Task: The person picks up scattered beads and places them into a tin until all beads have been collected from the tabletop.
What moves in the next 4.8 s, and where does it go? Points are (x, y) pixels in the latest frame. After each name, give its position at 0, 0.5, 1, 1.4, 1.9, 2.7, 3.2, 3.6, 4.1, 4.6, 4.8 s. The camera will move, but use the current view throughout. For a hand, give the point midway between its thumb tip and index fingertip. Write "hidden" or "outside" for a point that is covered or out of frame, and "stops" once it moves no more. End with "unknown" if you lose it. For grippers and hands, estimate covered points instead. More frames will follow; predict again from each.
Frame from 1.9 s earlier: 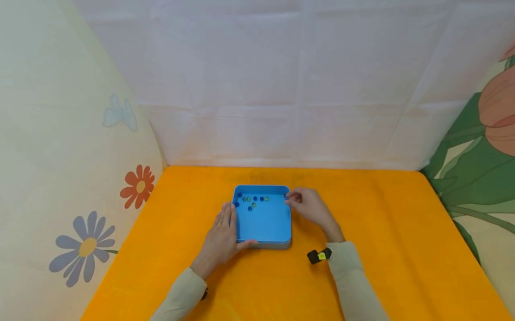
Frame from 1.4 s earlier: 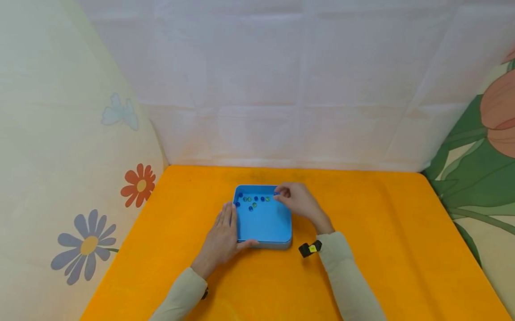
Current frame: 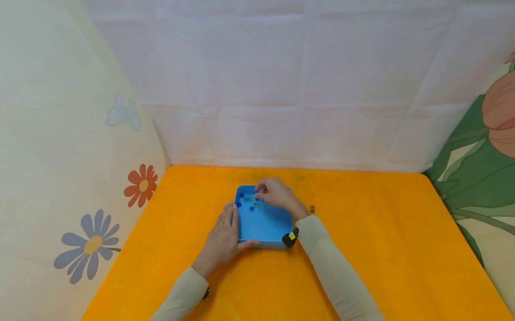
blue glass bead: (255, 195) (250, 197) (249, 198) (247, 198) stops
right hand: (245, 194) (241, 196) (239, 196) (237, 196) (239, 196) (261, 192) (286, 197) (298, 209) (302, 214) stops

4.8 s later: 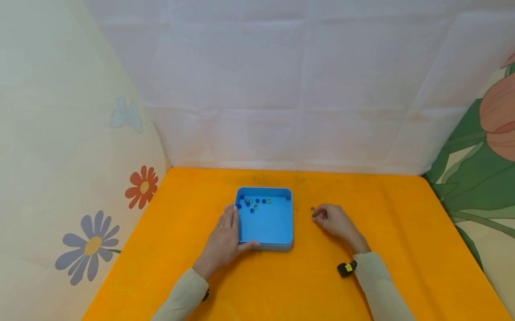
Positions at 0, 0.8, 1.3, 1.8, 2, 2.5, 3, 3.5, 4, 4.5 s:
blue glass bead: (313, 216) (313, 215) (313, 215) (312, 216) (311, 214) (305, 207) (293, 200) (283, 196) (273, 193) (266, 194)
right hand: (304, 218) (304, 218) (304, 219) (303, 219) (301, 216) (295, 209) (284, 199) (274, 196) (265, 192) (258, 194)

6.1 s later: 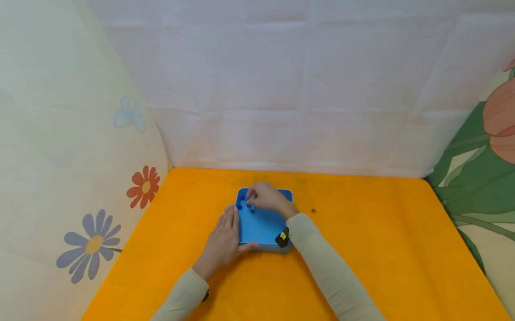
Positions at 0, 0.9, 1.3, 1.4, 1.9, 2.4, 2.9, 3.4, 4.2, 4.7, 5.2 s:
right hand: (238, 200) (236, 202) (238, 200) (238, 199) (252, 197) (277, 198) (299, 208) (303, 211) stops

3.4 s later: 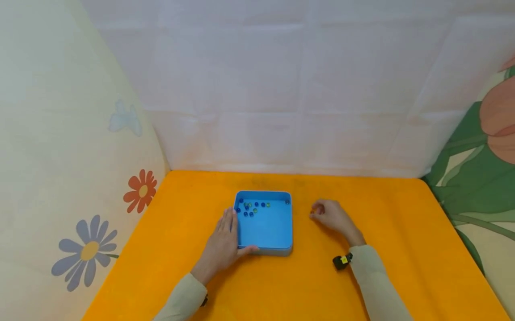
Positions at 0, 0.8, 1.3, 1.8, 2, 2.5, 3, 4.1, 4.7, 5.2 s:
dark glass bead: hidden (312, 213) (312, 212) (311, 212) (310, 212) (306, 208) (296, 199) (264, 194) (258, 197) (255, 200)
right hand: (302, 213) (302, 215) (302, 215) (302, 215) (301, 214) (297, 208) (287, 200) (256, 194) (250, 197) (246, 199)

